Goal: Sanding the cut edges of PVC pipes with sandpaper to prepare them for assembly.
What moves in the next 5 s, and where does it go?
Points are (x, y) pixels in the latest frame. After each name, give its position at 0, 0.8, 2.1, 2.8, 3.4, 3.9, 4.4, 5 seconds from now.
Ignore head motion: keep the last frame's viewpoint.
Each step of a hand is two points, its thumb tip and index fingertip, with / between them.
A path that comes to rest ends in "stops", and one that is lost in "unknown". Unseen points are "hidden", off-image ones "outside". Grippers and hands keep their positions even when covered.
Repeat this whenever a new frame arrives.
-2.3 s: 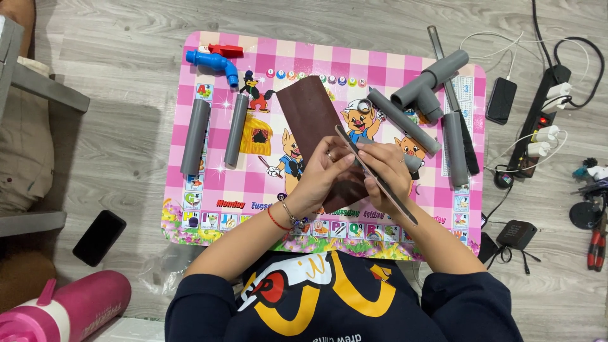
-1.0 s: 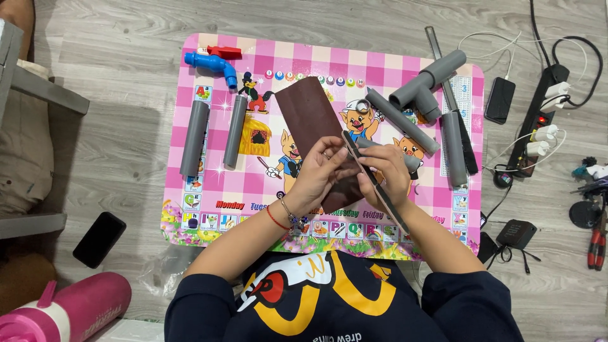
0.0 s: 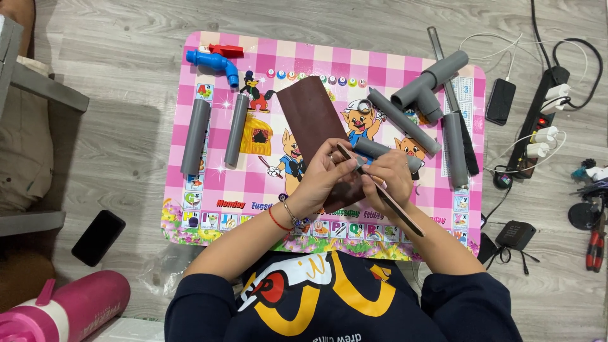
black sanding file stick: (380, 190) (394, 202) (379, 193) (374, 191) stops
left hand: (354, 160)/(349, 147) (342, 147)/(336, 139) (345, 149)/(345, 144) (343, 148)/(346, 148) (342, 146)/(346, 150) stops
right hand: (362, 175)/(362, 168) (381, 197)/(374, 185) (362, 186)/(353, 164) (357, 185)/(347, 164) (351, 181)/(343, 163) stops

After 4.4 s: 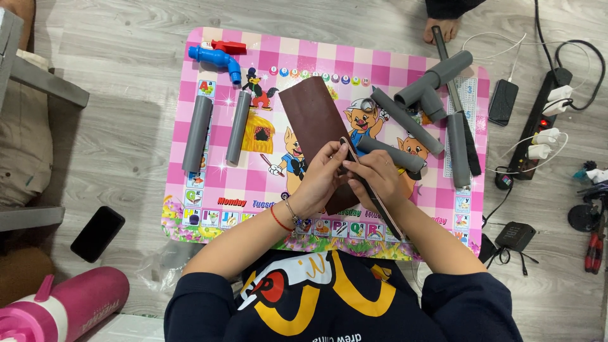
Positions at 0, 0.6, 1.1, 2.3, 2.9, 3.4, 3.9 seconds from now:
left hand: (343, 143)/(348, 150) (342, 145)/(348, 152) (341, 145)/(346, 154) (342, 144)/(345, 156) (341, 144)/(346, 156) (344, 147)/(349, 150) (353, 157)/(347, 148)
right hand: (350, 179)/(344, 161) (349, 179)/(343, 163) (348, 178)/(342, 162) (345, 178)/(341, 162) (351, 173)/(342, 160) (354, 176)/(346, 167) (356, 182)/(357, 173)

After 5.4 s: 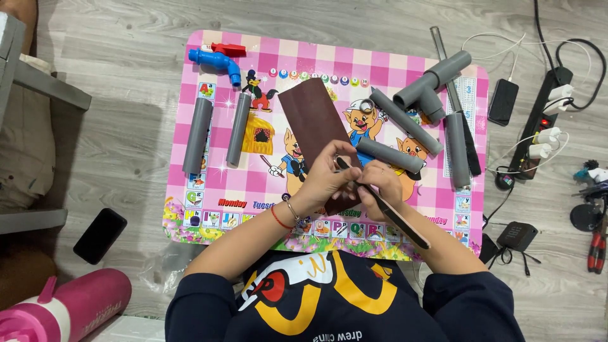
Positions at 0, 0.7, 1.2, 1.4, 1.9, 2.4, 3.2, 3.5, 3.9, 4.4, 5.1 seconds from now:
black sanding file stick: (383, 202) (393, 198) (389, 200) (397, 185) (397, 185) (394, 180) (375, 189) (376, 179) (402, 171) (388, 181) (382, 202)
small gray PVC ring: (343, 163) (348, 165) (348, 164) (347, 159) (350, 155) (345, 167) (349, 166) (353, 166) (366, 161) (361, 169) (350, 165)
left hand: (359, 169)/(352, 151) (362, 172)/(359, 150) (361, 170)/(359, 154) (350, 148)/(348, 150) (354, 156)/(357, 143) (360, 160)/(359, 157) (350, 168)/(363, 162) (352, 167)/(360, 158) (362, 165)/(360, 158) (360, 167)/(361, 164) (346, 159)/(350, 171)
right hand: (362, 186)/(358, 181) (372, 183)/(367, 175) (368, 185)/(366, 177) (380, 171)/(379, 158) (381, 168)/(381, 156) (380, 163)/(381, 152) (358, 173)/(354, 166) (355, 166)/(361, 167) (389, 159)/(385, 152) (370, 167)/(375, 158) (360, 188)/(360, 184)

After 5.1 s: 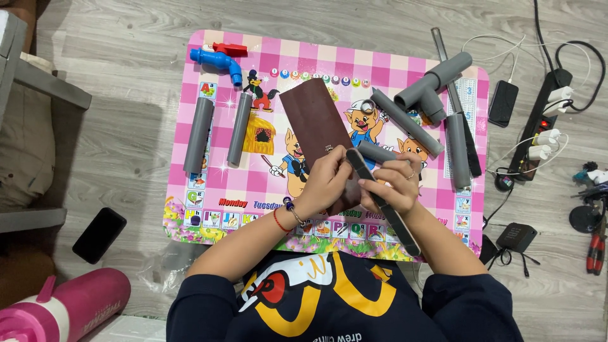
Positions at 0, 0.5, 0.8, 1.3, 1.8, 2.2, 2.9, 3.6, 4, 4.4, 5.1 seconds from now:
black sanding file stick: (384, 202) (387, 200) (382, 198) (379, 198) (398, 195) (380, 198) (376, 196) (401, 184) (394, 174) stops
small gray PVC ring: (351, 165) (353, 163) (352, 163) (354, 161) (354, 161) (350, 163) (345, 157) (340, 152) (347, 165) (344, 158) (348, 162)
left hand: (347, 159)/(351, 171) (348, 161)/(349, 170) (349, 164)/(352, 170) (347, 163)/(349, 170) (349, 161)/(346, 175) (350, 160)/(351, 173) (343, 156)/(352, 169) (340, 149)/(346, 165) (349, 157)/(357, 172) (341, 152)/(349, 166) (347, 158)/(355, 170)
right hand: (361, 188)/(362, 184) (368, 183)/(366, 182) (364, 182)/(361, 179) (359, 185)/(358, 181) (384, 176)/(384, 171) (361, 183)/(363, 185) (360, 183)/(358, 178) (395, 176)/(379, 163) (382, 169)/(369, 163) (377, 173)/(368, 163) (380, 168)/(372, 158)

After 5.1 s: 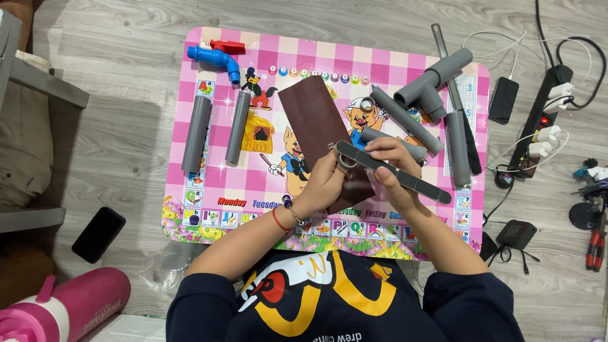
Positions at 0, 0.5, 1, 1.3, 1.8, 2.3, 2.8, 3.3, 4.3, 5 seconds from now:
black sanding file stick: (393, 172) (396, 175) (394, 174) (393, 176) (393, 175) (392, 176) (382, 180) (379, 186) (381, 194) (380, 192)
small gray PVC ring: (347, 161) (348, 162) (352, 164) (352, 163) (352, 161) (353, 160) (357, 166) (358, 168) (360, 166) (352, 157)
left hand: (346, 157)/(354, 169) (347, 158)/(356, 172) (351, 161)/(351, 180) (352, 160)/(351, 179) (352, 158)/(351, 178) (351, 158)/(353, 178) (357, 165)/(359, 174) (356, 167)/(356, 178) (355, 169)/(350, 179) (348, 157)/(352, 170)
right hand: (379, 167)/(371, 157) (381, 167)/(371, 157) (380, 166)/(372, 155) (378, 169)/(372, 157) (377, 167)/(373, 157) (376, 167)/(373, 157) (367, 172)/(368, 159) (366, 176)/(364, 162) (371, 185)/(366, 178) (369, 183)/(363, 176)

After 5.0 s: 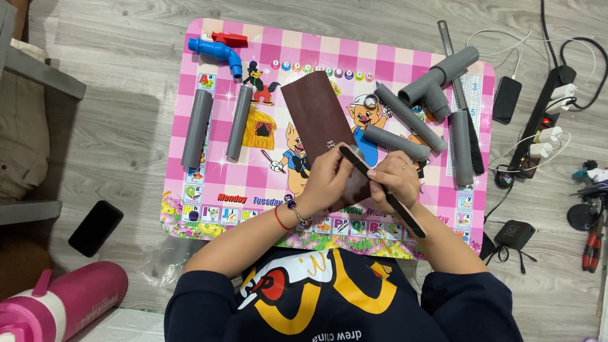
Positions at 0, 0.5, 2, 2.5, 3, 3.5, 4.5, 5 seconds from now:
black sanding file stick: (382, 191) (382, 191) (377, 186) (375, 182) (372, 186) (368, 186) stops
left hand: (350, 155)/(354, 168) (360, 166)/(354, 178) (360, 166)/(358, 178) (357, 162)/(361, 177) (356, 161)/(362, 173) (354, 162)/(364, 174) (349, 166)/(366, 163) (352, 165)/(366, 168)
right hand: (372, 181)/(366, 174) (370, 181)/(365, 174) (364, 175)/(358, 166) (362, 173)/(359, 163) (361, 174)/(354, 166) (356, 173)/(349, 164) (353, 173)/(346, 167) (357, 174)/(346, 169)

